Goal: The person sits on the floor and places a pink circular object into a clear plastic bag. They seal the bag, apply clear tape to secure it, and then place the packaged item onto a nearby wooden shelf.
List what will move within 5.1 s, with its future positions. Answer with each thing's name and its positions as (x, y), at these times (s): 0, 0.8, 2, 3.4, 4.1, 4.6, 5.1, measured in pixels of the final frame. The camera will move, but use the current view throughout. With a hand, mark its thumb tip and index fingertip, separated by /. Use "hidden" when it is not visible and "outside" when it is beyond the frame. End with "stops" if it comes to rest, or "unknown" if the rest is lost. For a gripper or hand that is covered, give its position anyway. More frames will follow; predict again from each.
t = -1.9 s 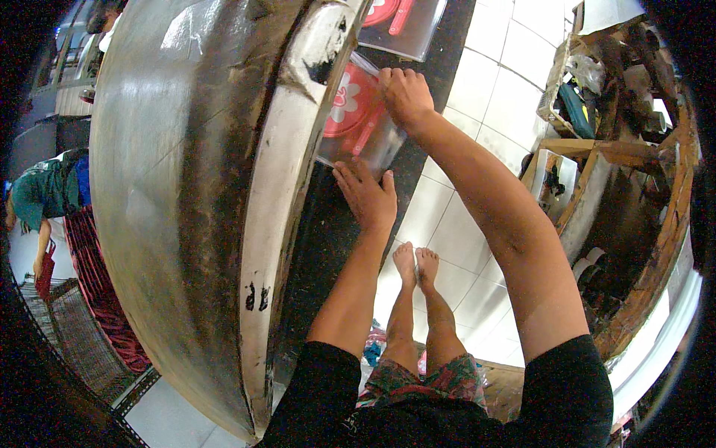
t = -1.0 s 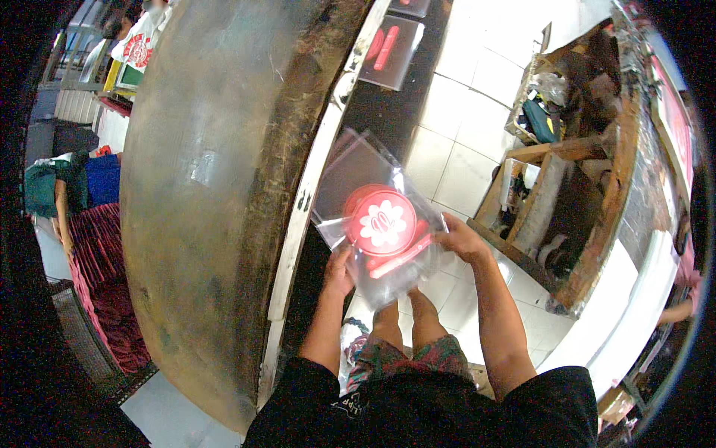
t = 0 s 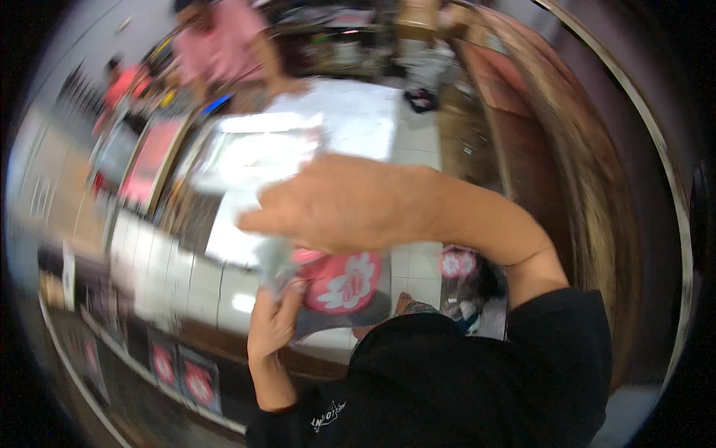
stack of clear plastic bags with pink flower logos: (330, 280) (510, 195) (583, 287) (581, 292) stops
clear plastic bag with pink flower logo: hidden hidden (611, 302) hidden (641, 331) stops
clear plastic bag with pink flower logo: hidden hidden hidden hidden hidden (583, 300) (574, 328)
left hand: (300, 284)/(305, 286) (455, 143)/(480, 129) (565, 258)/(567, 263) (561, 254)/(567, 261) (565, 254)/(567, 261) (565, 264)/(564, 270) (567, 271)/(564, 275)
right hand: (309, 238)/(278, 211) (539, 236)/(525, 227) (629, 320)/(627, 321) (614, 352)/(615, 358) (599, 306)/(605, 307) (615, 323)/(613, 324) (618, 335)/(620, 337)

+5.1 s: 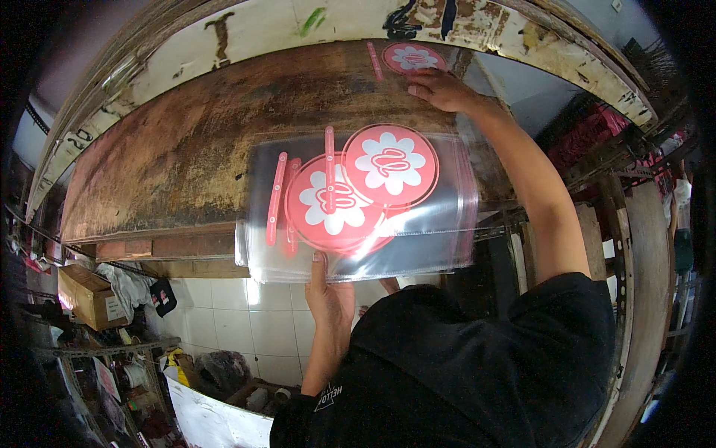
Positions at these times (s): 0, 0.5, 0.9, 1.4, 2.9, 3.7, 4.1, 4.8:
stack of clear plastic bags with pink flower logos: (347, 211) (350, 212) (351, 210) (350, 213) (275, 308) (277, 318) (276, 320) (260, 323)
clear plastic bag with pink flower logo: (392, 165) (392, 169) (393, 167) (395, 162) (436, 140) (440, 143) (440, 141) (447, 135)
left hand: (316, 253)/(323, 239) (317, 258)/(323, 243) (317, 257)/(323, 242) (319, 253)/(328, 236) (209, 334)/(214, 304) (217, 340)/(220, 311) (215, 343)/(218, 315) (213, 352)/(213, 324)
right hand: (409, 89)/(410, 78) (404, 90)/(408, 83) (405, 89)/(408, 79) (393, 153)/(387, 124) (439, 130)/(432, 110) (434, 140)/(424, 118) (434, 137)/(425, 114) (378, 154)/(369, 131)

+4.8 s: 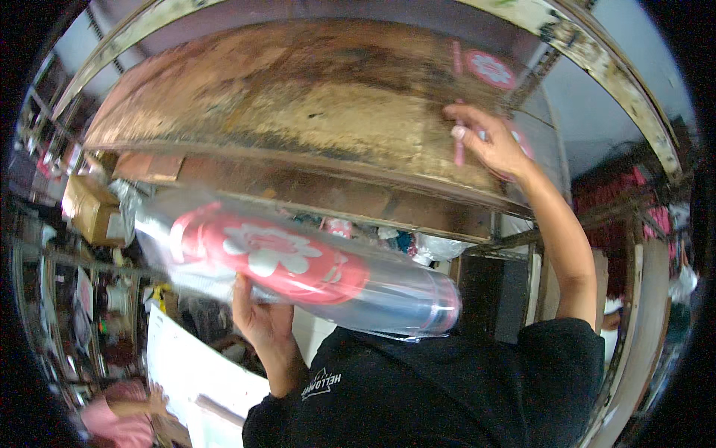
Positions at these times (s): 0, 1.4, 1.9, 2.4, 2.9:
stack of clear plastic bags with pink flower logos: (293, 263) (283, 147) (284, 156) stops
clear plastic bag with pink flower logo: hidden (334, 67) (334, 55) (354, 43) (346, 43)
left hand: (231, 281)/(241, 252) (236, 190)/(246, 174) (236, 198)/(243, 182) (233, 198)/(240, 182) (230, 198)/(239, 184)
right hand: (453, 136)/(447, 116) (352, 39)/(352, 37) (347, 65)/(347, 47) (361, 54)/(369, 41) (353, 52)/(361, 40)

